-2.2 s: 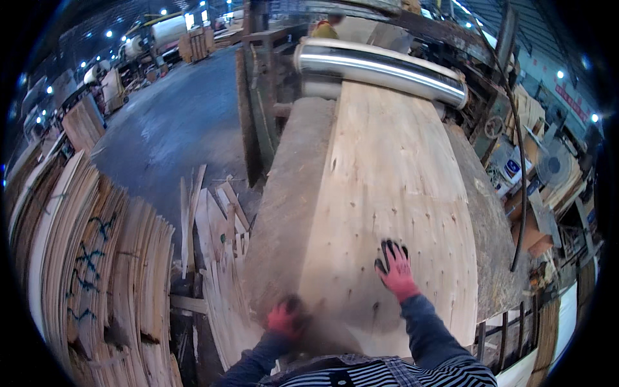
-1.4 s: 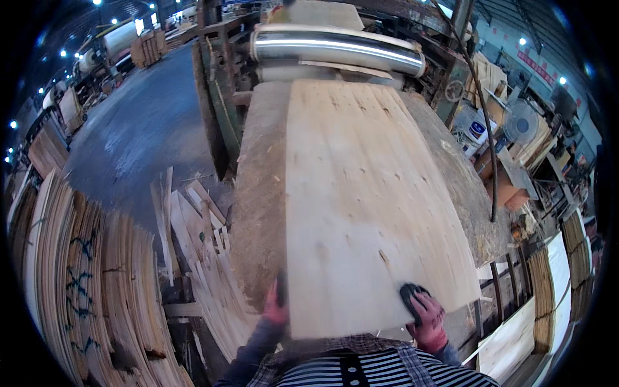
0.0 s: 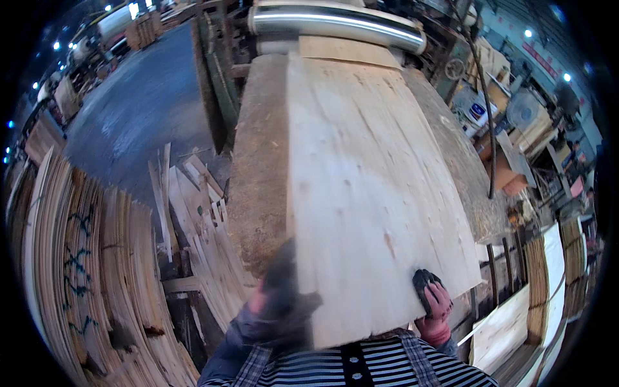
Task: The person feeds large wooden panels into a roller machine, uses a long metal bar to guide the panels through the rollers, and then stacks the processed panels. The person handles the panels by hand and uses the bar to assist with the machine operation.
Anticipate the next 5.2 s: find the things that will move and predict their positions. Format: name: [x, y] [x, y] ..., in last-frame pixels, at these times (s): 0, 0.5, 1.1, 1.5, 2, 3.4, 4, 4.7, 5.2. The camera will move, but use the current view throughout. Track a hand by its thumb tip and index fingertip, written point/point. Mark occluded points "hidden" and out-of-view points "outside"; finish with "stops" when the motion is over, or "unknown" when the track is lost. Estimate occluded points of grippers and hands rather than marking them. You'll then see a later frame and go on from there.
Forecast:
thin wood veneer sheet: [372, 179] [379, 114] [340, 86] [340, 86] hidden hidden hidden hidden hidden
thin wood veneer sheet: hidden [364, 242] [367, 182] [366, 204] [353, 121] hidden hidden hidden hidden
thin wood veneer sheet: hidden hidden hidden [301, 218] [301, 218] [370, 142] [363, 86] [363, 86] hidden
thin wood veneer sheet: hidden hidden hidden hidden hidden [359, 259] [359, 259] [384, 170] [390, 118]
left hand: [296, 280]/[300, 250] [290, 260]/[276, 244] [334, 245]/[332, 240] [305, 258]/[314, 248] [298, 301]/[273, 293] [307, 289]/[308, 277] [315, 287]/[311, 272] [262, 282]/[261, 263] [256, 212]/[249, 204]
right hand: [418, 309]/[424, 288] [392, 213]/[394, 187] [376, 279]/[379, 242] [426, 302]/[435, 278] [379, 206]/[377, 183] [391, 237]/[397, 213] [364, 241]/[371, 211] [370, 309]/[367, 287] [362, 218]/[359, 201]

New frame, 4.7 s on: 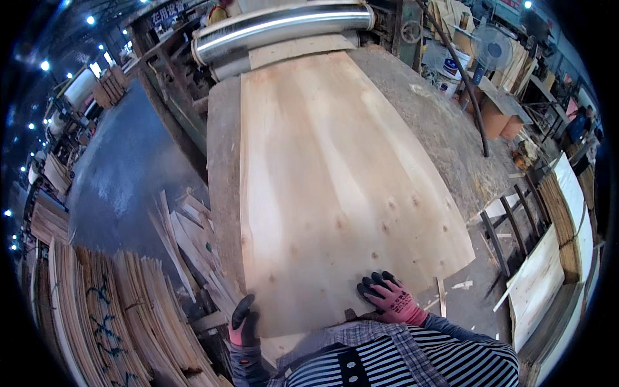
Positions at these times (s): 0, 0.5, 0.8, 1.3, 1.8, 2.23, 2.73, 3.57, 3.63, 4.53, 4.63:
thin wood veneer sheet: [339, 179] [339, 114] [329, 99] [327, 73] [327, 73] hidden hidden hidden hidden hidden hidden
left hand: [255, 316]/[251, 299] [237, 250]/[230, 244] [234, 291]/[228, 281] [321, 301]/[320, 288] [472, 362]/[475, 351] [505, 346]/[505, 344] unknown
right hand: [374, 315]/[365, 294] [345, 224]/[338, 208] [327, 190]/[323, 173] [396, 331]/[408, 312] outside unknown

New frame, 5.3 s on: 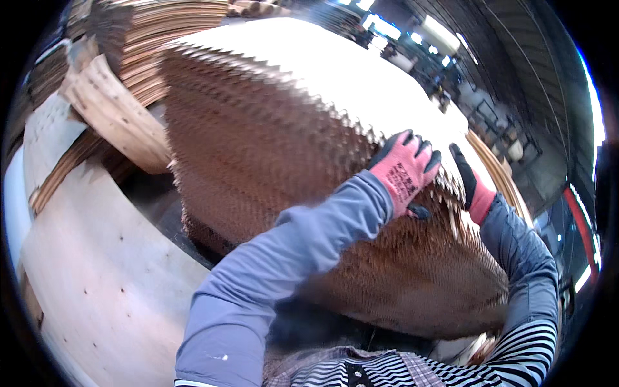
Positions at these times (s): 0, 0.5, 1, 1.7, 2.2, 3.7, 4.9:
bundle of serrated veneer sheets: [324, 68] [332, 83] [335, 63] [222, 140] outside [354, 182] hidden
left hand: [420, 208]/[436, 158] [221, 102]/[216, 98] [252, 68]/[247, 78] [176, 145]/[179, 146] outside [112, 185]/[139, 180] unknown
right hand: [451, 144]/[424, 148] [439, 150]/[403, 164] [437, 148]/[397, 155] [460, 260]/[406, 253] outside [443, 291]/[428, 286] outside

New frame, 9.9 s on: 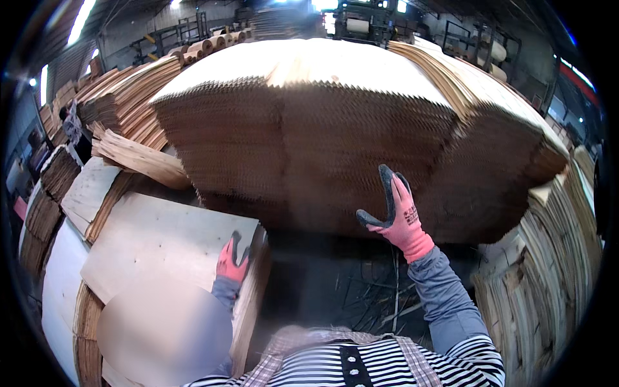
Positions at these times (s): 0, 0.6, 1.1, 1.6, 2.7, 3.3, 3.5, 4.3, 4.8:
bundle of serrated veneer sheets: [309, 60] [310, 48] [317, 41] [311, 44] [335, 63] [291, 59] [262, 63] [225, 36] [213, 69]
left hand: [248, 253]/[235, 233] [313, 103]/[309, 80] [314, 70]/[320, 45] [315, 81]/[314, 63] [289, 72]/[297, 74] [293, 87]/[299, 89] [252, 97]/[244, 76] [216, 49]/[213, 34] [216, 92]/[220, 75]
right hand: [368, 226]/[392, 176] [343, 111]/[347, 86] [352, 82]/[357, 54] [353, 85]/[355, 60] [338, 85]/[337, 76] [352, 99]/[353, 75] [321, 98]/[325, 67] [271, 29]/[262, 52] [247, 66]/[244, 75]

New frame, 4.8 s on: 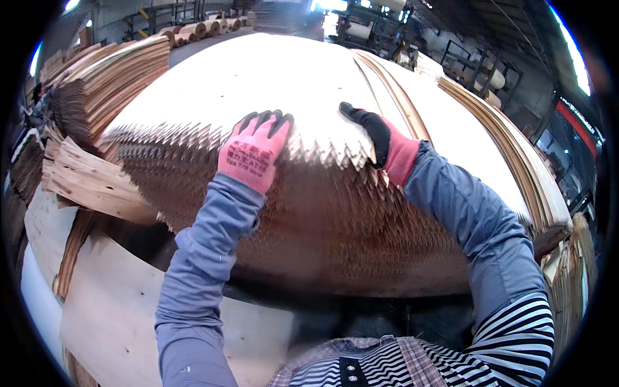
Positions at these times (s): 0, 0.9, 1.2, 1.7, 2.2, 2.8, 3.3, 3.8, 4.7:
bundle of serrated veneer sheets: [261, 89] [318, 356] [262, 317] [244, 285] [256, 298] [254, 329] outside hidden hidden
left hand: [270, 155]/[287, 118] outside outside [88, 254]/[87, 249] [122, 299]/[125, 290] outside outside unknown
right hand: [346, 110]/[328, 123] [415, 386]/[404, 373] [394, 370]/[387, 357] [431, 283]/[447, 256] [420, 280]/[411, 277] [412, 362]/[405, 352] outside/[418, 379] outside unknown

